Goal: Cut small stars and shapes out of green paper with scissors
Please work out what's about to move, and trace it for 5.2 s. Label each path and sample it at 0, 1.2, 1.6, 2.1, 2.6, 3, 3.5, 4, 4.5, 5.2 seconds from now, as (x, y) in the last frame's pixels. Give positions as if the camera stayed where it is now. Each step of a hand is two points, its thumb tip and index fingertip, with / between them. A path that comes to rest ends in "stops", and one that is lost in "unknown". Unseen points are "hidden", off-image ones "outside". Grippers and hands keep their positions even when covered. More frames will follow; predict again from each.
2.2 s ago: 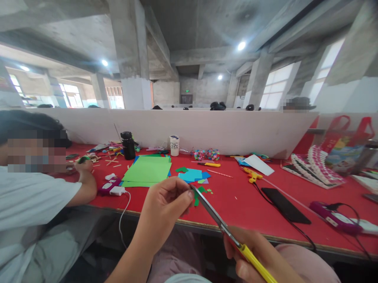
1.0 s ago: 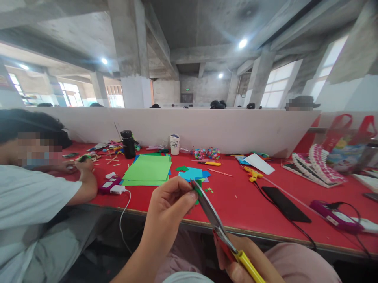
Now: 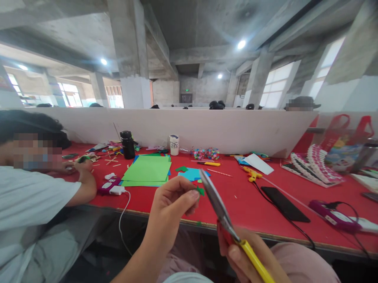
scissors with yellow and red handles: (231, 232) (234, 194) (224, 231) (223, 232) (227, 233) stops
small green paper piece: (200, 191) (211, 207) (192, 186) stops
left hand: (198, 191)/(196, 198) (209, 202)/(205, 205) (190, 185)/(188, 187) (194, 186)/(190, 191) (194, 185)/(192, 188) (195, 185)/(193, 190) (195, 187)/(193, 194) stops
right hand: (226, 235)/(225, 251) (216, 203)/(219, 218) (228, 257)/(214, 248) (225, 260)/(212, 246) (229, 257)/(220, 251) (228, 258)/(218, 252) (226, 256)/(218, 249) (224, 256)/(215, 246) (223, 252)/(217, 254) (223, 251)/(221, 256)

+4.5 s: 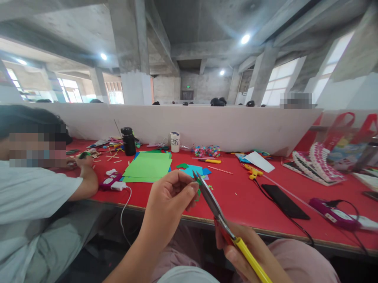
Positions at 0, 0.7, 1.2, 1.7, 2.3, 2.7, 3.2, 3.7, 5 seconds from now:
small green paper piece: (197, 180) (197, 181) (197, 181) (196, 181) (197, 183) (198, 187) (198, 188) hidden (196, 182)
left hand: (197, 183)/(195, 190) (197, 184)/(195, 192) (197, 184)/(195, 191) (196, 184)/(195, 189) (196, 182)/(195, 187) (199, 185)/(196, 192) (197, 186)/(196, 192) (197, 188)/(199, 189) (198, 183)/(190, 182)
right hand: (225, 248)/(219, 249) (225, 246)/(222, 251) (226, 247)/(222, 254) (221, 244)/(218, 241) (224, 253)/(222, 247) (219, 249)/(221, 245) (223, 248)/(222, 245) (218, 241)/(223, 242) (218, 238)/(229, 244)

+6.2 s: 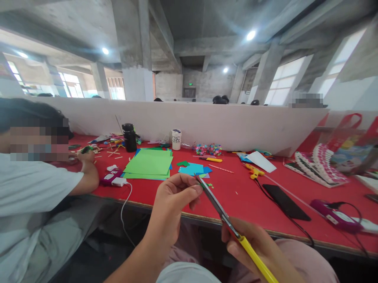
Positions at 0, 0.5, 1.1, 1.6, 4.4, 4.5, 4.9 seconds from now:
scissors with yellow and red handles: (233, 230) (229, 230) (228, 230) (227, 229) (229, 179) (225, 180) (220, 182)
right hand: (220, 241)/(227, 246) (218, 236)/(222, 245) (214, 239)/(215, 243) (218, 238)/(217, 242) (220, 182)/(219, 181) (218, 185)/(217, 184) (213, 189)/(213, 188)

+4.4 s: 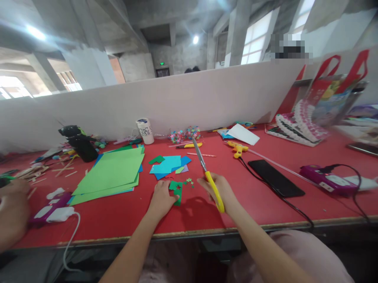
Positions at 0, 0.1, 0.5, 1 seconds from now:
scissors with yellow and red handles: (206, 171) (203, 173) (198, 176) (199, 177)
right hand: (196, 178)/(196, 176) (194, 182)/(194, 180) (191, 187)/(191, 185) (189, 186)/(189, 186)

